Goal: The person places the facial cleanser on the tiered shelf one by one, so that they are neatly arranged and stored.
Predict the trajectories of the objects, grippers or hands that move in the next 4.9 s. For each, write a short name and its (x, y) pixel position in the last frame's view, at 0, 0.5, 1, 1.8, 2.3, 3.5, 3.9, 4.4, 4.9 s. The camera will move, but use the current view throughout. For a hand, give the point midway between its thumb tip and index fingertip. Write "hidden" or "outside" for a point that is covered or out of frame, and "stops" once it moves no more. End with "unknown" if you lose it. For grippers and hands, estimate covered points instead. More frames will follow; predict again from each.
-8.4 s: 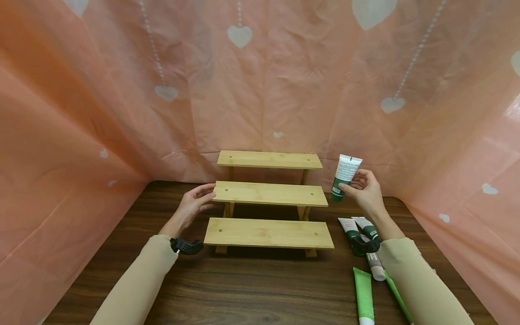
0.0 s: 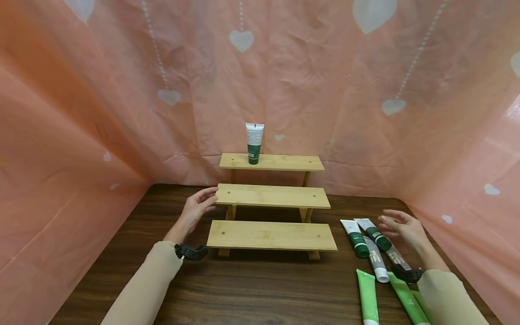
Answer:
white and dark green cleanser tube: (373, 234) (373, 234) (373, 234) (372, 230) (373, 231) (364, 203) (358, 196) (351, 185) (339, 176)
right hand: (387, 215) (384, 219) (380, 225) (375, 227) (375, 230) (370, 198) (367, 189) (360, 179) (348, 171)

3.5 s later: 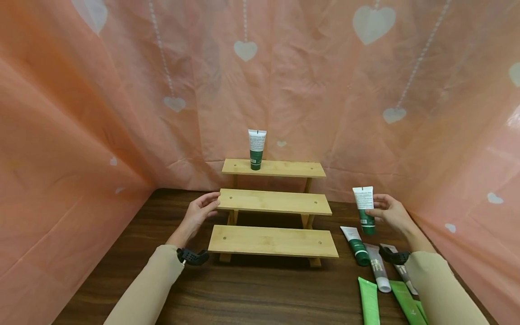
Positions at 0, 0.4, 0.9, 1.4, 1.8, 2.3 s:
white and dark green cleanser tube: (366, 209) (360, 202) (352, 191) (340, 182) (327, 173) hidden
right hand: (372, 204) (368, 196) (361, 186) (349, 177) (337, 169) unknown

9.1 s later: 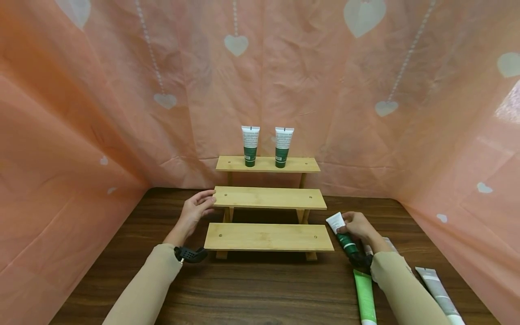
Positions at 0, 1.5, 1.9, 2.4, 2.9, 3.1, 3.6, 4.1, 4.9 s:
white and dark green cleanser tube: (343, 235) (342, 204) (340, 192) (337, 177) (330, 163) (324, 155) (312, 147) (304, 148) (304, 148)
right hand: (344, 225) (349, 193) (351, 182) (350, 167) (343, 152) (339, 145) (325, 136) (316, 136) (318, 140)

